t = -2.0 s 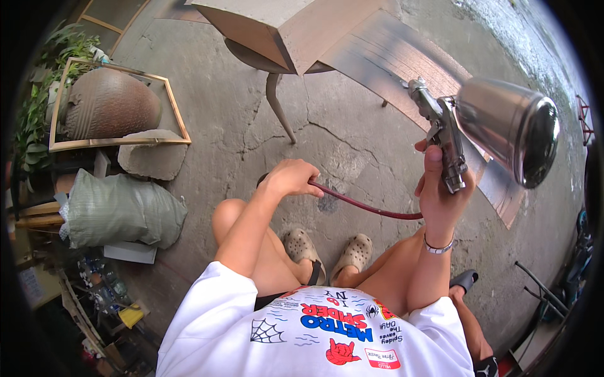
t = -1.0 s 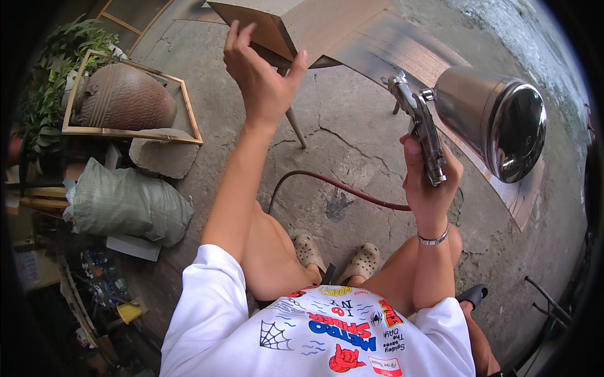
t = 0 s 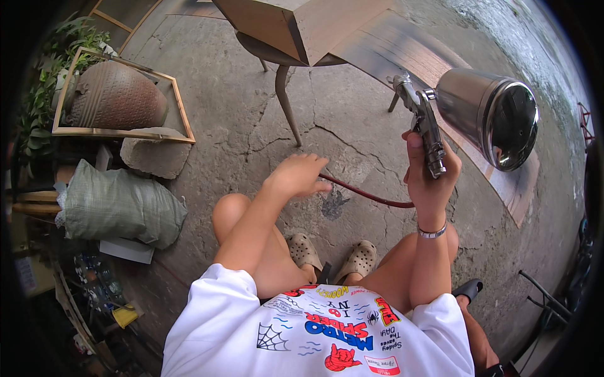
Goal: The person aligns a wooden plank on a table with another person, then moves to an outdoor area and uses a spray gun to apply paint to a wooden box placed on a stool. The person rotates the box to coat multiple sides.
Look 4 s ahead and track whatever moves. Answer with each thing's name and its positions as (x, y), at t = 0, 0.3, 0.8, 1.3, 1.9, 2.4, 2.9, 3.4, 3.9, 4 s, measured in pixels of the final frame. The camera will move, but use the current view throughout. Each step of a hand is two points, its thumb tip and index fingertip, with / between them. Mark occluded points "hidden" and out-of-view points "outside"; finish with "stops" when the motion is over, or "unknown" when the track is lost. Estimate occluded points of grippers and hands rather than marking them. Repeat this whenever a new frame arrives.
left hand: (327, 187)/(321, 163) (332, 185)/(325, 161) (332, 182)/(329, 155) (332, 182)/(329, 155) (333, 182)/(329, 156) (335, 182)/(330, 157) (335, 181)/(330, 157) (338, 164)/(330, 147) (285, 88)/(282, 89) (284, 85)/(279, 87)

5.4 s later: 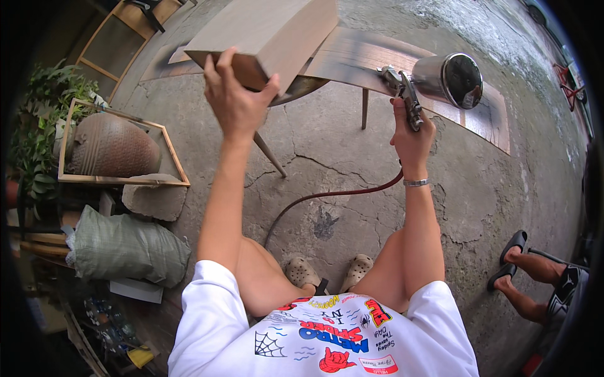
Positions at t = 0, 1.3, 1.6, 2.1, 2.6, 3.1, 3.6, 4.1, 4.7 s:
metal spray gun with paint cup: (425, 85) (428, 87) (426, 84) (429, 82) (434, 90) (430, 98) (477, 86) (358, 108) (330, 96)
red air hose: (326, 194) (320, 193) (319, 191) (346, 195) (330, 186) (312, 192) (335, 207) (275, 221) (270, 215)
wooden box: (266, 40) (264, 47) (264, 45) (262, 40) (278, 49) stops
left hand: (278, 76)/(237, 47) (255, 101)/(224, 74) (249, 100)/(203, 65) (231, 94)/(213, 65) (248, 99)/(220, 79) (390, 230)/(393, 200) (274, 189)/(264, 210) (220, 183)/(212, 209) (224, 181)/(215, 205)
right hand: (393, 101)/(397, 106) (397, 100)/(395, 103) (392, 99)/(392, 99) (394, 97)/(402, 94) (399, 102)/(396, 107) (397, 119)/(391, 115) (446, 94)/(443, 112) (324, 144)/(331, 146) (301, 138)/(320, 146)

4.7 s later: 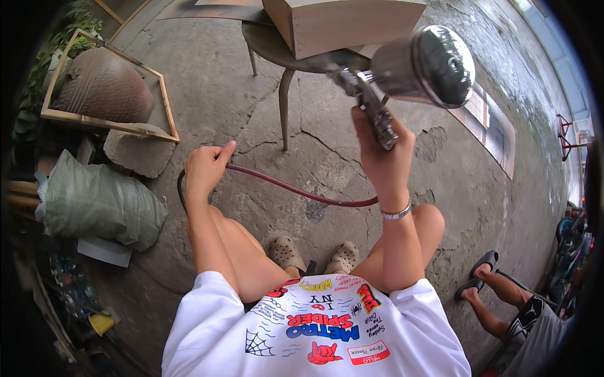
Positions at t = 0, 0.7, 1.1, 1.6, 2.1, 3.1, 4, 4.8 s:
metal spray gun with paint cup: (392, 83) (494, 89) (447, 83) (390, 74) (428, 61) (461, 64) (414, 49) (494, 51)
red air hose: (288, 188) (332, 165) (304, 182) (284, 187) (299, 182) (309, 181) (289, 186) (341, 161)
left hand: (235, 142)/(216, 167) (262, 135)/(242, 158) (232, 129)/(221, 153) (221, 130)/(209, 156) (235, 132)/(222, 153) (227, 127)/(220, 152) (214, 126)/(208, 153) (259, 135)/(243, 157)
right hand: (352, 114)/(365, 127) (463, 84)/(452, 97) (410, 96)/(404, 112) (344, 110)/(351, 116) (385, 83)/(386, 91) (423, 75)/(417, 88) (359, 87)/(363, 84) (463, 50)/(456, 63)

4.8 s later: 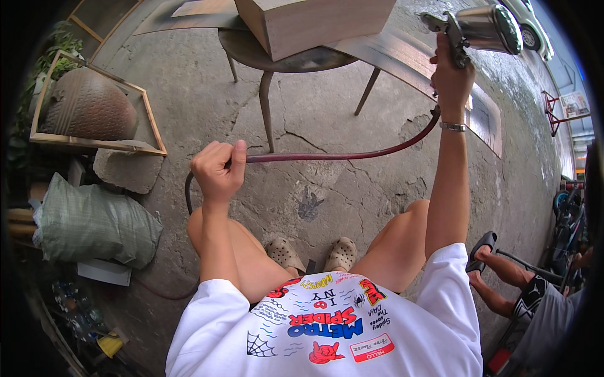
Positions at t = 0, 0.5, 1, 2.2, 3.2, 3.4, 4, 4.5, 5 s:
metal spray gun with paint cup: (470, 33) (444, 32) (397, 27) (441, 18) (420, 49) (386, 54) (432, 42) (472, 59) (398, 60)
red air hose: (326, 156) (302, 176) (277, 186) (302, 170) (284, 189) (277, 196) (302, 176) (313, 160) (282, 195)
left hand: (243, 139)/(229, 163) (204, 134)/(203, 163) (186, 141)/(189, 169) (205, 142)/(201, 167) (196, 135)/(198, 162) (194, 138)/(197, 165) (216, 138)/(209, 164) (224, 136)/(216, 162) (197, 139)/(197, 166)
right hand: (439, 36)/(433, 49) (408, 45)/(403, 60) (349, 58)/(352, 72) (402, 31)/(402, 52) (373, 75)/(372, 84) (340, 95)/(342, 98) (396, 55)/(396, 69) (440, 52)/(431, 66) (358, 86)/(358, 99)

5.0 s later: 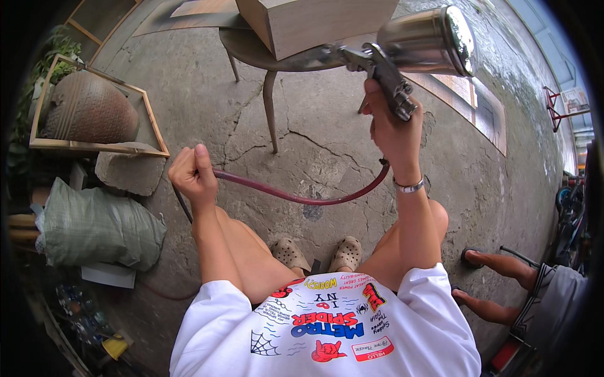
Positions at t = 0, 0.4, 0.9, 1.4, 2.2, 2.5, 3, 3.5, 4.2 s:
metal spray gun with paint cup: (404, 58) (348, 83) (403, 58) (446, 53) (368, 76) (346, 75) (444, 59) (436, 64) (422, 51)
red air hose: (288, 197) (277, 213) (295, 190) (313, 176) (282, 207) (276, 208) (308, 179) (300, 189) (299, 190)
left hand: (199, 142)/(200, 169) (197, 145)/(198, 172) (213, 143)/(209, 170) (225, 137)/(218, 163) (198, 142)/(202, 166) (198, 144)/(201, 167) (216, 137)/(212, 163) stops
right hand: (364, 85)/(364, 98) (311, 131)/(321, 131) (368, 81)/(373, 93) (415, 61)/(413, 83) (331, 110)/(336, 115) (312, 118)/(321, 123) (410, 66)/(407, 86) (401, 78)/(395, 91) (384, 72)/(384, 91)

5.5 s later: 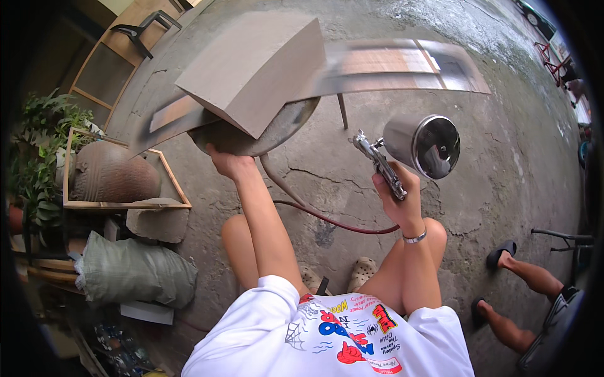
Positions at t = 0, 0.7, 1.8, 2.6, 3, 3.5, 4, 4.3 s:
metal spray gun with paint cup: (398, 153) (385, 144) (395, 140) (396, 135) (396, 133) (384, 132) stops
red air hose: (326, 219) (313, 202) (316, 213) (322, 211) (325, 210) (333, 219) stops
wooden box: (257, 74) (267, 51) (255, 50) (253, 60) (276, 66) stops
round dark stool: (260, 134) (265, 103) (243, 114) stops
long thin paint-stained board: (326, 74) (319, 50) (208, 92) stops
left hand: (205, 137)/(216, 121) (199, 117)/(214, 113) (237, 88)/(205, 87) (265, 100)/(217, 114) (299, 126)/(254, 134) (330, 220)/(324, 198) (342, 232)/(336, 211) (341, 230)/(335, 208)
right hand: (372, 177)/(377, 170) (363, 167)/(366, 160) (373, 164)/(378, 159) unknown

